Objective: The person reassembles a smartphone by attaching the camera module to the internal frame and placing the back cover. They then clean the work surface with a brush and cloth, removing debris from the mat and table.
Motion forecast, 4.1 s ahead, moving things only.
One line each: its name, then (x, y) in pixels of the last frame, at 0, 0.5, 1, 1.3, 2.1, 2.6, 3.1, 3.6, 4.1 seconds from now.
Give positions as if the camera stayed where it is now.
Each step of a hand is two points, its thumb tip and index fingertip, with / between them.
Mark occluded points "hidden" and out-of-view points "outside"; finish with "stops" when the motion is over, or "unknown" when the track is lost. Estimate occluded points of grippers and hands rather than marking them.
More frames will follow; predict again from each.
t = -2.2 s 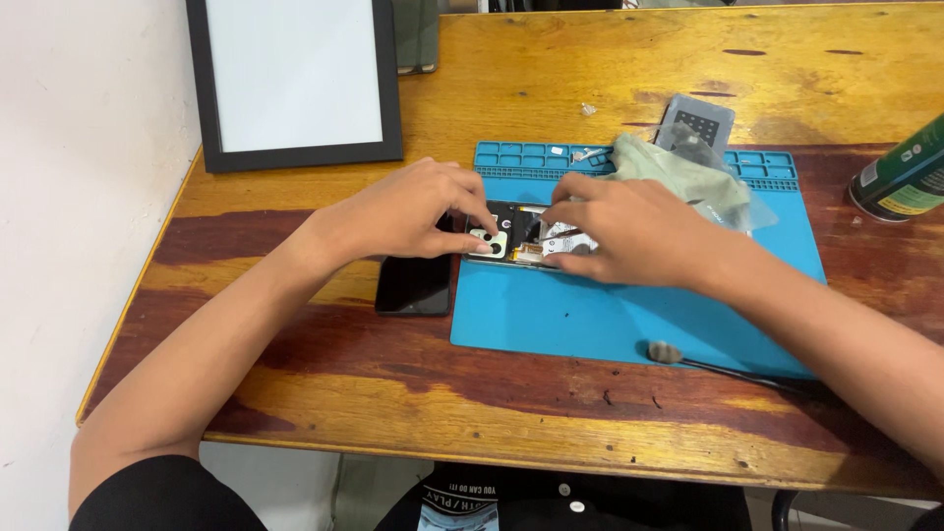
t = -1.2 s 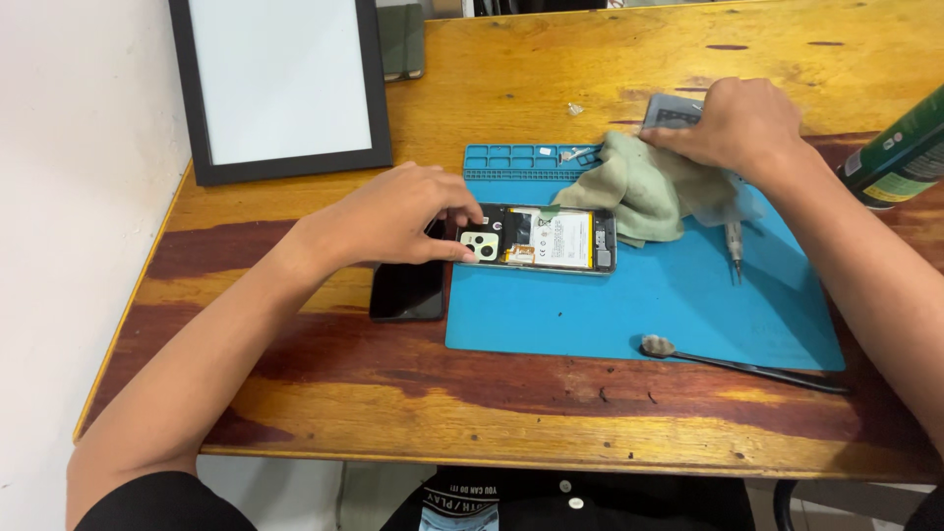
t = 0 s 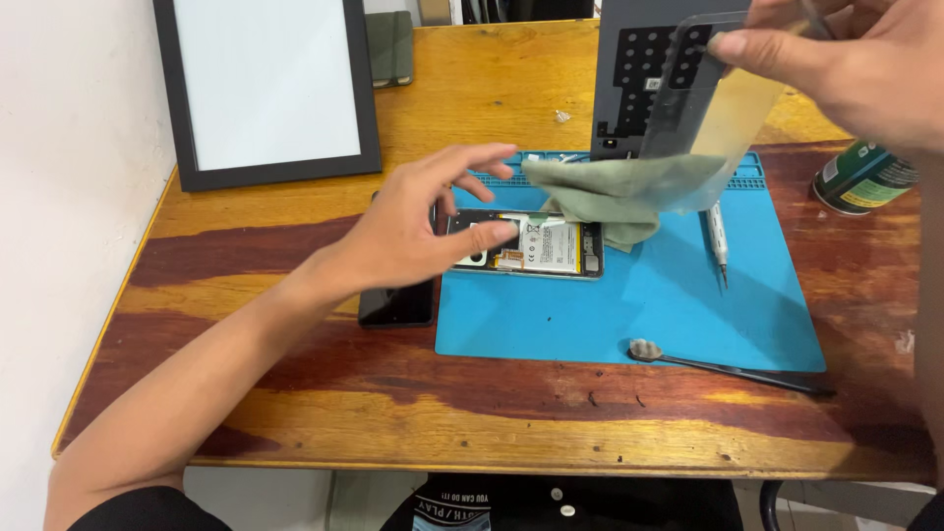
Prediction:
dark phone back cover with white label: (649, 81) (818, 109) (700, 259) (758, 265) (758, 265) (758, 265) (758, 265) (762, 261) (763, 248)
translucent plastic phone cover: (711, 115) (862, 132) (665, 254) (563, 362) (502, 231) (514, 219) (529, 236) stops
pale green cloth: (619, 192) (626, 218) (626, 218) (626, 218) (626, 218) (626, 218) (625, 236) (629, 205) (626, 202)
thin white pry tool: hidden hidden hidden (671, 295) (600, 245) (571, 225) (620, 226) (658, 164) (657, 162)
silver precision screwdriver: (717, 236) (717, 236) hidden hidden hidden hidden hidden (723, 243) (727, 260)
left hand: (506, 237)/(511, 153) (477, 189)/(481, 181) (508, 313)/(522, 209) (512, 303)/(543, 212) (440, 214)/(485, 171) (492, 271)/(498, 187) (488, 266)/(521, 238) (488, 283)/(519, 245) (492, 276)/(518, 237)
right hand: (734, 43)/(734, 37) (819, 114)/(845, 119) (669, 256)/(636, 218) (690, 277)/(609, 274) (581, 243)/(546, 221) (573, 226)/(551, 201) (617, 261)/(608, 196) (682, 186)/(659, 163) (666, 199)/(665, 164)

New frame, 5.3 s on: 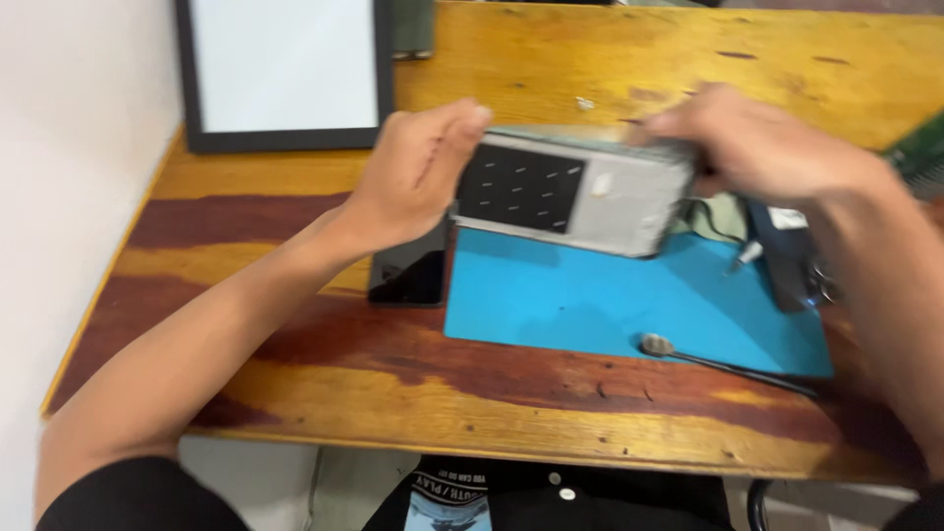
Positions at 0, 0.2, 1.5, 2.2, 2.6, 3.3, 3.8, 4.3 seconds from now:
opened phone with pale green camera module: (569, 192) (569, 180) (419, 201) (421, 229) (430, 252) (416, 261) stops
translucent plastic phone cover: (583, 136) (588, 122) (409, 206) (417, 232) (422, 257) (405, 267) (410, 260) (417, 261)
left hand: (475, 117)/(463, 165) (476, 112)/(453, 173) (414, 177)/(413, 165) (423, 212)/(377, 218) (474, 222)/(416, 158) (460, 230)/(411, 167) (461, 208)/(402, 180) (477, 211)/(409, 185)
right hand: (659, 117)/(638, 157) (630, 171)/(629, 168) (539, 289)/(563, 258) (544, 292)/(557, 255) stops

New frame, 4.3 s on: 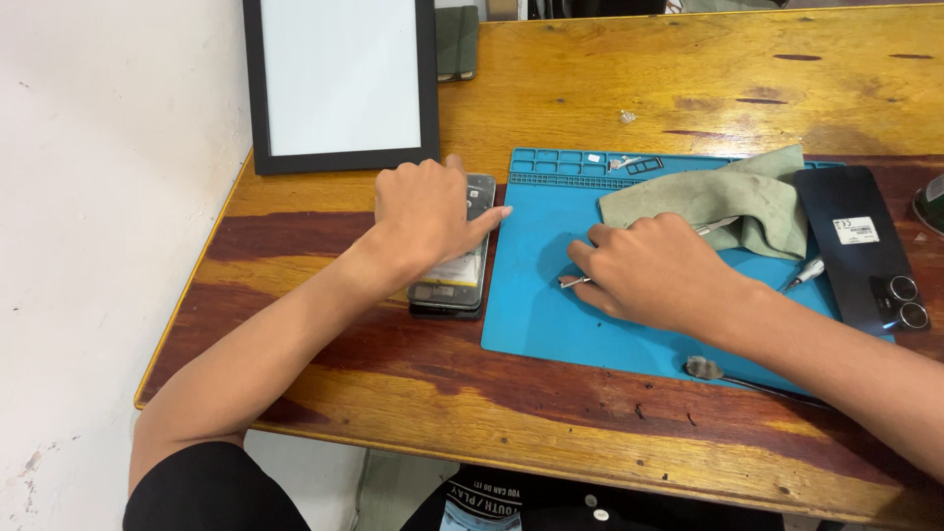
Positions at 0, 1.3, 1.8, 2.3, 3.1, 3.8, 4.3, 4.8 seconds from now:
opened phone with pale green camera module: (457, 263) (448, 257) (380, 205) (380, 208) (455, 241) (412, 248) stops
black smartphone body: (448, 313) (448, 313) (448, 313) (423, 272) (605, 240) (496, 229) (478, 229) (480, 266)
dark phone back cover with white label: (860, 248) (869, 235) (562, 311) (603, 282) (603, 282) (589, 283) (680, 204) (548, 255)
translucent plastic phone cover: (453, 267) (438, 263) (368, 220) (370, 221) (450, 255) (409, 251) stops
thin white pry tool: (649, 251) (857, 168) hidden hidden (749, 244) (632, 194) hidden hidden
left hand: (510, 218)/(445, 195) (486, 211)/(422, 184) (409, 155)/(375, 118) (406, 160)/(371, 145) (503, 224)/(443, 146) (432, 151)/(543, 182) (434, 140)/(559, 181) (493, 153)/(581, 185)
right hand: (579, 291)/(592, 259) (809, 216)/(893, 139) (555, 317)/(480, 263) (501, 265)/(427, 234) (668, 221)/(719, 267) (583, 241)/(642, 241) (750, 132)/(758, 133) (533, 163)/(547, 154)

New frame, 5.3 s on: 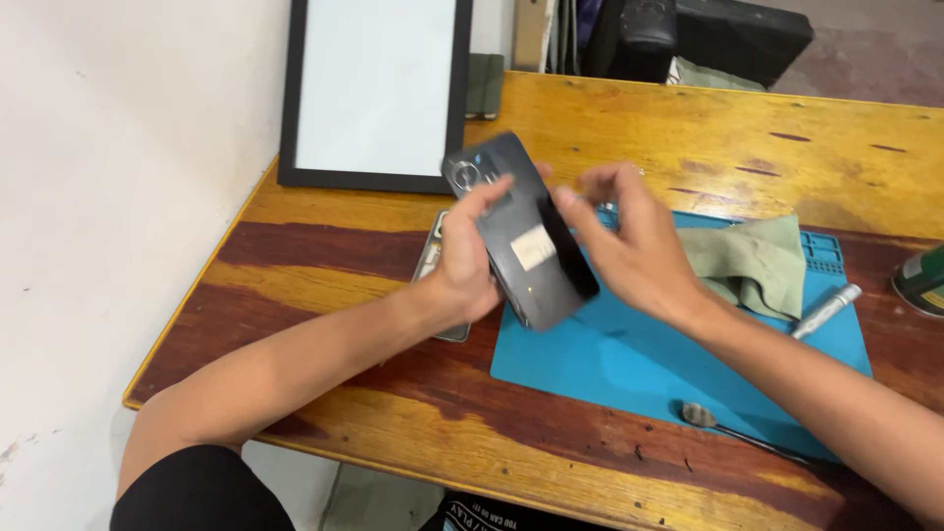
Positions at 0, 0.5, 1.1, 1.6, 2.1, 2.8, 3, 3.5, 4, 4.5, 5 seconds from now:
black smartphone body: (521, 232) (495, 206) (492, 192) (455, 253) (467, 244) stops
dark phone back cover with white label: (521, 232) (497, 206) (490, 192) (453, 253) (467, 244) stops
pale green cloth: (740, 265) (740, 265) (740, 265) (711, 254) (715, 241) (749, 219) stops
thin white pry tool: hidden hidden hidden hidden hidden (766, 265) (763, 237) (786, 254) stops
black toothbrush: (767, 445) (767, 445) (767, 445) (767, 445) (767, 445) (767, 445) (767, 445) (783, 362) (770, 277) (785, 310) (722, 254)
left hand: (502, 178)/(551, 175) (511, 191)/(537, 144) (532, 162)/(510, 174) (481, 253)/(419, 215) (506, 254)/(446, 183) (553, 362)/(567, 345) (565, 369)/(565, 349) (580, 364)/(557, 346) (577, 381)/(565, 360) (576, 382)/(561, 359) (572, 381)/(575, 366)
right hand: (564, 194)/(582, 189) (528, 253)/(534, 283) (470, 296)/(504, 269) (710, 276)/(747, 232) (749, 232)/(736, 200) (776, 281)/(759, 262) (769, 261)/(762, 216) (749, 356)/(734, 345) (753, 289)/(741, 276) (758, 328)/(761, 329) (701, 254)/(705, 249)

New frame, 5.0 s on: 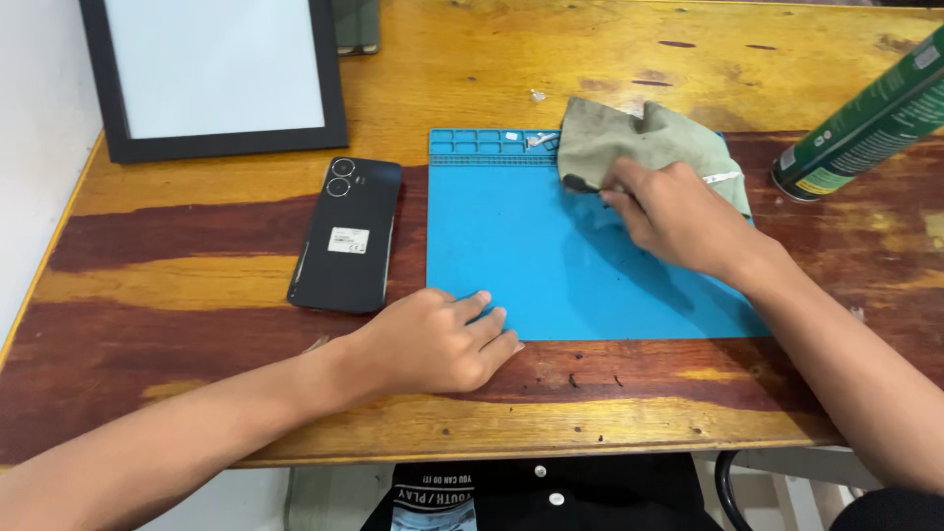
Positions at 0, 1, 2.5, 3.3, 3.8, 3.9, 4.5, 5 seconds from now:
black toothbrush: (627, 195) (493, 196) (593, 264) (664, 279) (663, 285) (677, 322) (666, 304) (606, 330)
left hand: (498, 347)/(499, 332) (450, 366)/(389, 315) (449, 352)/(442, 243) (453, 334)/(443, 232) (450, 333)/(444, 228) (450, 332)/(442, 227) (447, 340)/(435, 239) (441, 353)/(439, 240)
right hand: (607, 197)/(610, 191) (502, 204)/(477, 183) (603, 278)/(579, 275) (651, 281)/(676, 285) (658, 303)/(649, 297) (666, 325)/(660, 317) (654, 331)/(671, 325) (588, 355)/(590, 346)

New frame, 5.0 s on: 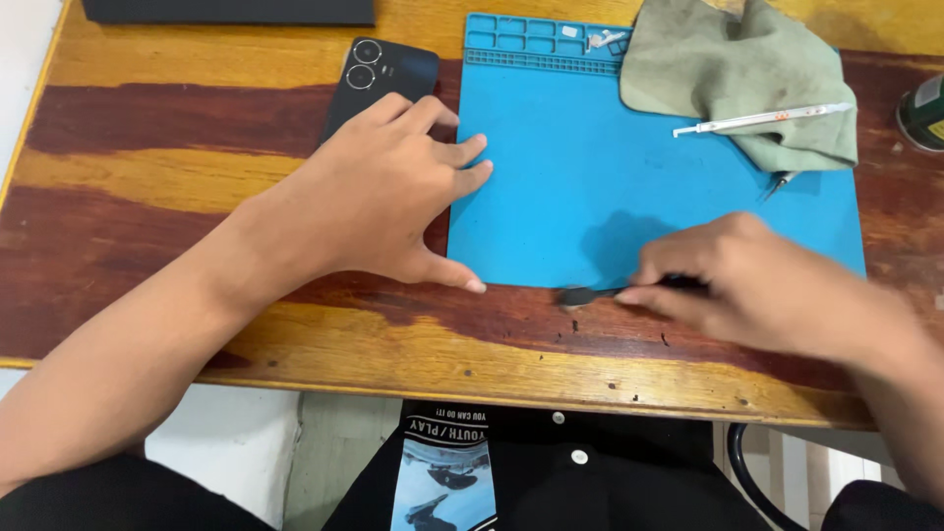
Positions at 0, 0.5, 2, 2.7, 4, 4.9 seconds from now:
black toothbrush: (664, 285) (686, 240) (652, 268) (646, 271) (606, 230) (612, 272)
left hand: (470, 292)/(478, 162) (566, 297)/(554, 238) (579, 315)/(573, 291) (568, 328)/(554, 310) (506, 232)/(495, 219) (498, 244)/(491, 159)
right hand: (635, 308)/(638, 298) (660, 256)/(658, 247) (631, 282)/(626, 274) (644, 287)/(631, 271) (602, 249)/(601, 238) (609, 292)/(603, 282)

